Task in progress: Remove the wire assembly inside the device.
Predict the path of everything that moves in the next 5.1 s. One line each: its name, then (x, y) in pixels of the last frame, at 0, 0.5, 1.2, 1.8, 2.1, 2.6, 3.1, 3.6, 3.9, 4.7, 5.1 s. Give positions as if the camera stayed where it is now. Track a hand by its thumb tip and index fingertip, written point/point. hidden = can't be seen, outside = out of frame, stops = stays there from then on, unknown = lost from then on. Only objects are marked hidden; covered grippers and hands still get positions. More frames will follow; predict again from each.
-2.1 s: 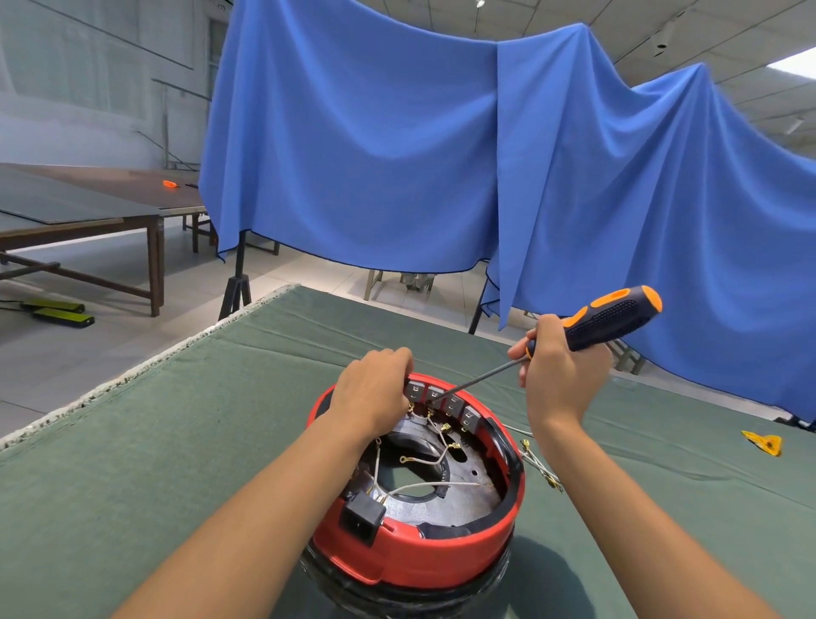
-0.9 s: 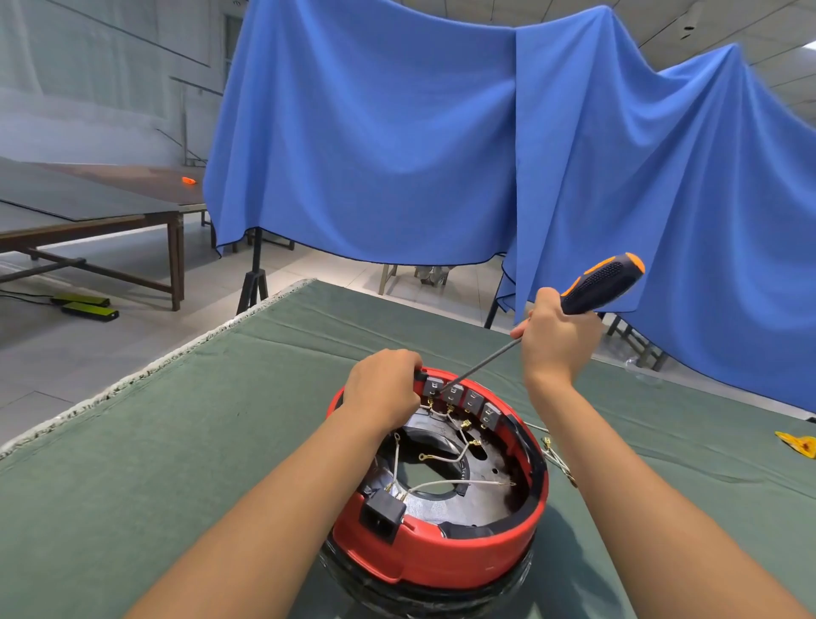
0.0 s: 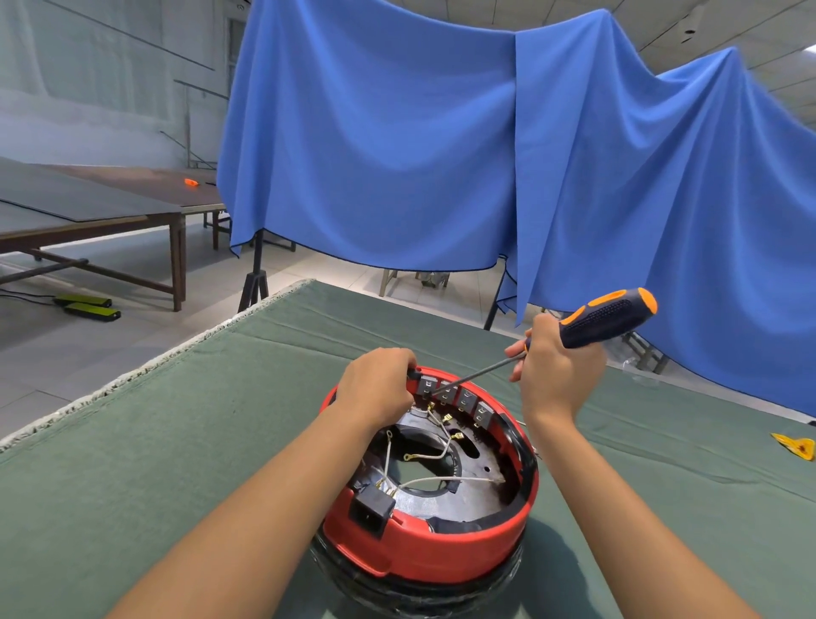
black and orange screwdriver: (541, 343) (590, 387) (569, 404) (547, 415) (529, 416) (527, 419) (515, 420) (520, 419) (521, 417) (562, 400) (582, 393)
round red and black appliance base: (425, 485) (423, 484) (414, 483) (417, 487) (417, 489) (421, 489) (418, 488) (422, 488) (420, 488) (422, 526) (439, 533)
white wire chain with several brass terminals: (445, 433) (445, 433) (448, 448) (444, 444) (439, 445) (421, 471) (449, 379) (511, 374) (372, 486) stops
left hand: (400, 383)/(416, 363) (412, 398)/(422, 399) (427, 424)/(422, 415) (415, 411)/(422, 404) (423, 407)/(417, 398) (411, 424)/(409, 431) (416, 361)/(425, 359) (465, 367)/(480, 355) (409, 367)/(423, 351) (444, 406)/(466, 403) (393, 407)/(379, 401)
right hand: (539, 325)/(530, 344) (600, 366)/(586, 380) (551, 378)/(552, 386) (509, 397)/(515, 404) (495, 402)/(501, 410) (496, 405)/(499, 413) (487, 417)/(492, 420) (494, 413)/(503, 417) (498, 413)/(502, 415) (527, 390)/(534, 396) (558, 365)/(560, 377)

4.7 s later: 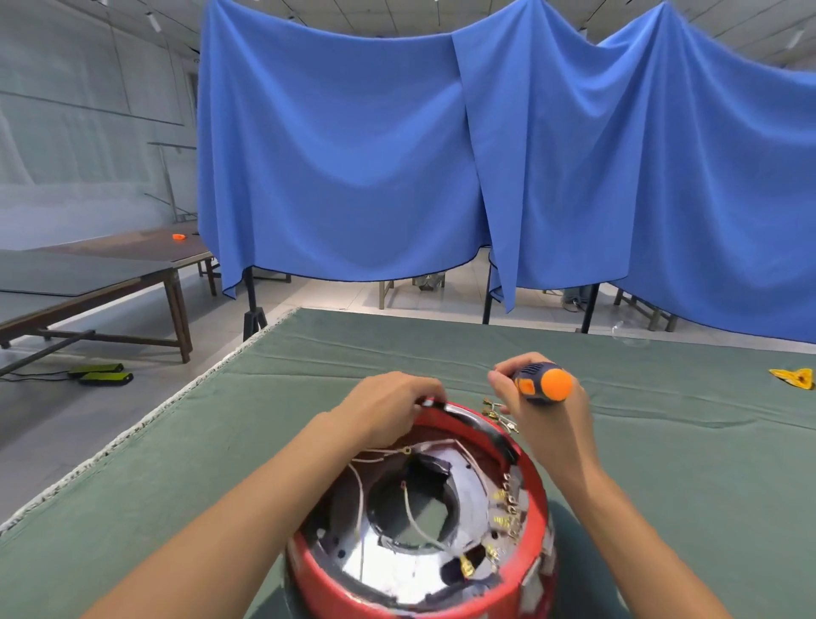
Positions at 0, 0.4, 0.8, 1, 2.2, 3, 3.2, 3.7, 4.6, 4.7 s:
black and orange screwdriver: (524, 378) (537, 369) (551, 367) (551, 369) (579, 397) (577, 412) (575, 413) (574, 418) (579, 422) (578, 423)
round red and black appliance base: (418, 523) (432, 526) (431, 516) (432, 514) (407, 492) stops
left hand: (422, 405)/(443, 398) (374, 416)/(356, 412) (434, 408)/(449, 394) (397, 396)/(415, 385) (398, 396)/(436, 376) (427, 399)/(439, 369) (428, 399)/(439, 367) (413, 400)/(439, 366) (413, 401)/(426, 368) (412, 402)/(426, 368)
right hand: (492, 375)/(497, 380) (512, 346)/(514, 357) (545, 340)/(521, 354) (560, 337)/(528, 357) (578, 381)/(584, 399) (580, 397)/(567, 402) (576, 398)/(568, 405) (578, 405)/(570, 414) (585, 410)/(579, 421) (582, 412)/(576, 423)

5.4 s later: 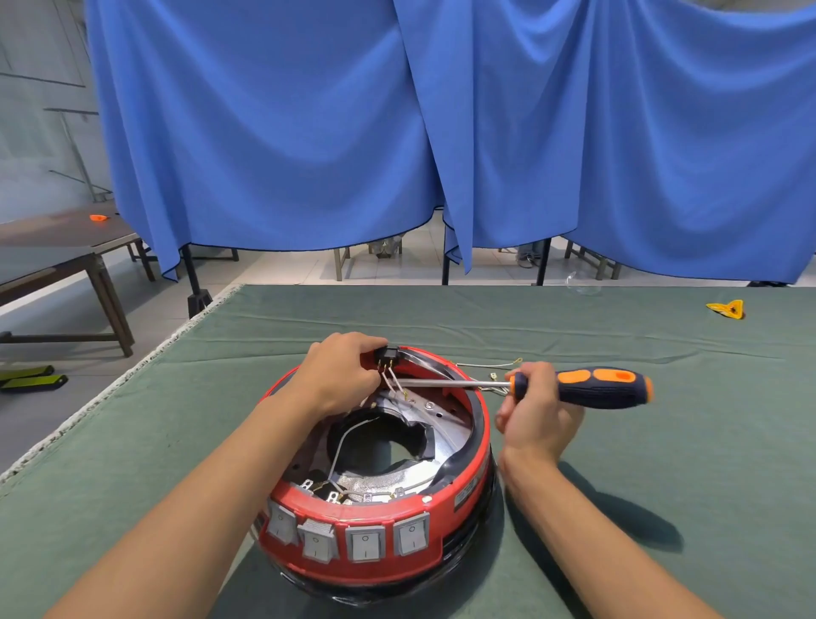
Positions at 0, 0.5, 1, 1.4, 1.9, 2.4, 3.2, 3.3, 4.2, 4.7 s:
black and orange screwdriver: (520, 384) (536, 370) (482, 312) (505, 314) (465, 313) (501, 365) (495, 372) (497, 372) (493, 372) (482, 371)
round red and black appliance base: (374, 470) (373, 469) (373, 466) (372, 467) (370, 467) (359, 453) (358, 453) (358, 452) stops
left hand: (371, 372)/(385, 337) (370, 370)/(381, 340) (370, 369)/(381, 341) (371, 369)/(382, 340) (367, 372)/(381, 341) (368, 359)/(377, 329) (353, 353)/(365, 350) (350, 353)/(364, 350) (345, 355)/(366, 345) (342, 353)/(364, 340)
right hand: (520, 370)/(514, 383) (537, 357)/(537, 371) (477, 331)/(447, 306) (522, 297)/(503, 306) (465, 345)/(455, 317) (490, 363)/(504, 380) (483, 370)/(499, 386) (485, 371)/(499, 385) (485, 371)/(502, 384) (469, 356)/(515, 382)

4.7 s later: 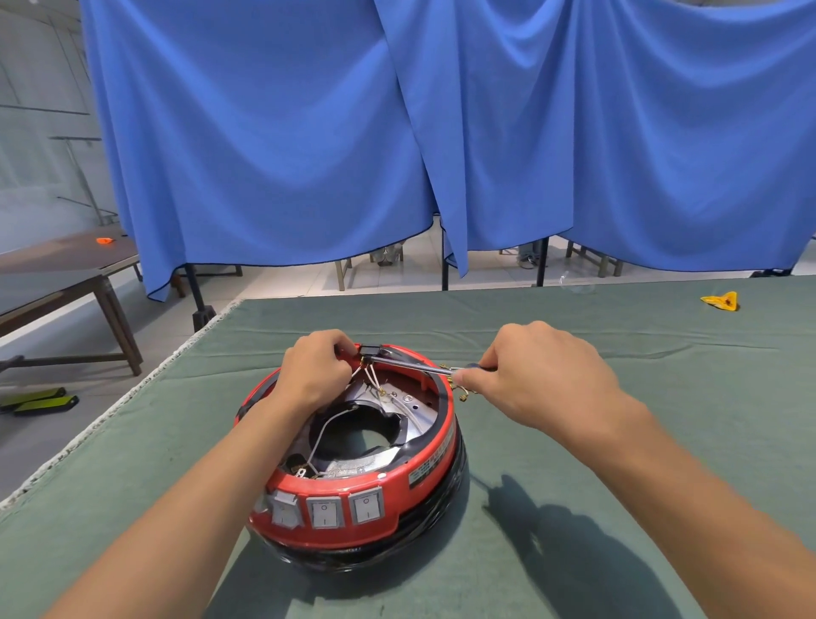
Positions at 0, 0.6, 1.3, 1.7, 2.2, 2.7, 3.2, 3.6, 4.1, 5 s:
black and orange screwdriver: (467, 374) (476, 379) (487, 350) (485, 359) (483, 372) (466, 382) (453, 377) (472, 365) (474, 364) (443, 370)
left hand: (335, 363)/(357, 349) (335, 363)/(352, 335) (330, 365)/(352, 337) (334, 363)/(354, 336) (327, 360)/(354, 337) (329, 359)/(354, 334) (333, 358)/(353, 332) (330, 361)/(354, 336) (330, 361)/(353, 335) (358, 397)/(352, 393)
right hand: (453, 360)/(499, 384) (467, 341)/(503, 378) (494, 319)/(512, 347) (498, 325)/(526, 355) (512, 355)/(515, 375) (493, 357)/(492, 371) (481, 352)/(477, 368) (501, 345)/(502, 367) (511, 350)/(504, 367) (435, 390)/(466, 399)

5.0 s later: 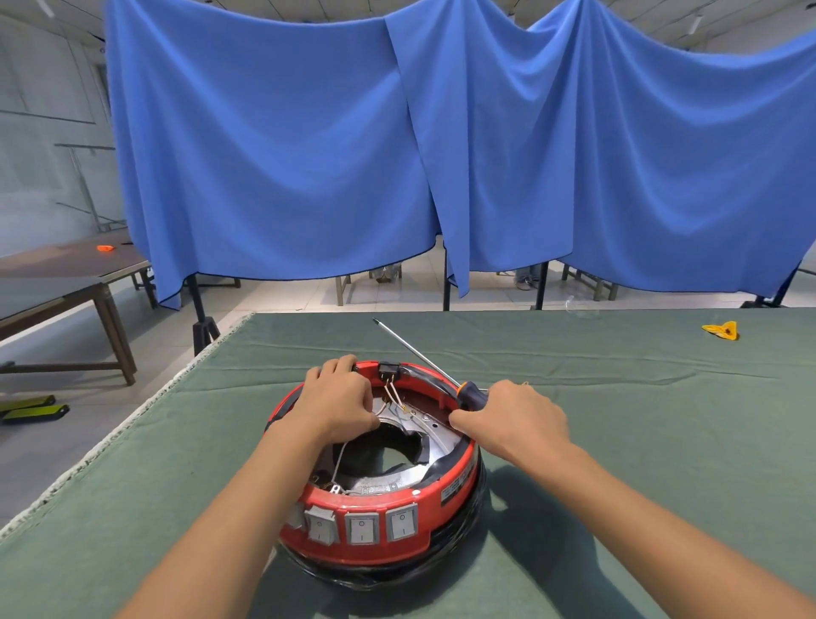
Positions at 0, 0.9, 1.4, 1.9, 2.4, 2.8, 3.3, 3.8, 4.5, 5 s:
black and orange screwdriver: (465, 391) (465, 388) (462, 349) (465, 353) (537, 384) (495, 373) (509, 403) (512, 406) (512, 410) (518, 405)
short white wire with ring terminal: hidden (386, 352) (440, 385) (442, 385) (501, 406) hidden hidden hidden hidden hidden
left hand: (378, 415)/(373, 411) (375, 359)/(369, 361) (419, 387)/(417, 388) (426, 391)/(424, 385) (380, 378)/(384, 355) (352, 376)/(362, 356) (359, 385)/(373, 349) (359, 382)/(374, 350) (355, 385)/(375, 375) (356, 385)/(372, 376)
right hand: (458, 410)/(488, 419) (439, 397)/(483, 424) (443, 383)/(440, 390) (449, 386)/(453, 398) (522, 415)/(526, 423) (489, 363)/(518, 417) (493, 391)/(544, 422) (502, 393)/(554, 423) (492, 398)/(548, 430) (496, 398)/(556, 419)

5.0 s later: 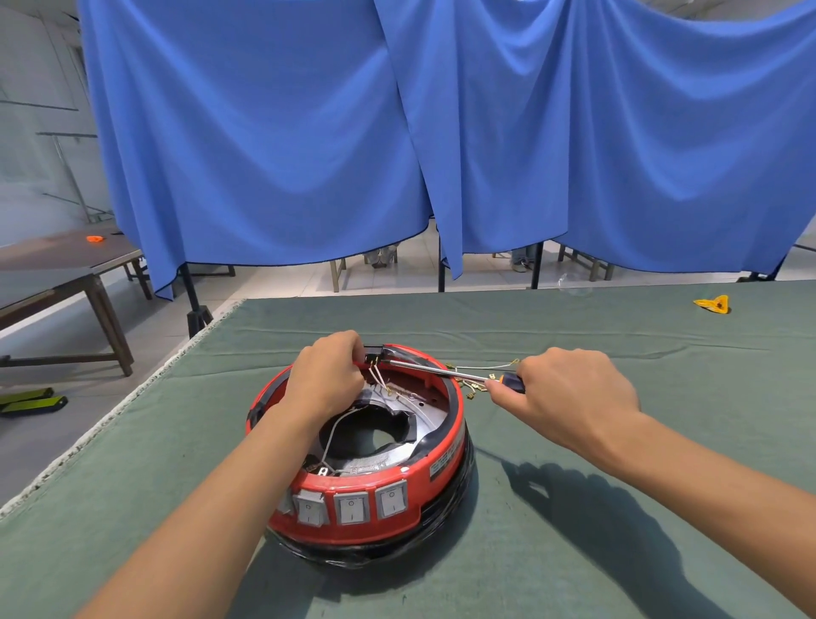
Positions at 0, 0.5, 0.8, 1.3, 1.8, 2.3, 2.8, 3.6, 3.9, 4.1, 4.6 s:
black and orange screwdriver: (505, 380) (501, 381) (503, 380) (499, 385) (494, 378) (497, 381) (486, 385) (504, 375) (469, 379) (468, 384) (442, 395)
round red and black appliance base: (360, 453) (358, 453) (359, 452) (358, 453) (357, 450) (358, 451) (358, 450) (382, 451) (400, 414) (410, 411) (409, 410)
left hand: (345, 366)/(361, 357) (349, 364)/(363, 355) (350, 364)/(362, 355) (351, 365)/(362, 349) (347, 365)/(357, 345) (348, 372)/(360, 358) (339, 361)/(353, 349) (330, 361)/(318, 357) (321, 357)/(299, 365) (326, 364)/(308, 386) (327, 367)/(329, 361)
right hand: (483, 374)/(543, 393) (480, 375)/(533, 394) (481, 375)/(542, 392) (481, 375)/(537, 401) (477, 371)/(535, 388) (479, 373)/(536, 396) (462, 376)/(521, 403) (482, 361)/(536, 404) (453, 365)/(497, 397) (448, 370)/(491, 391) (422, 377)/(475, 406)

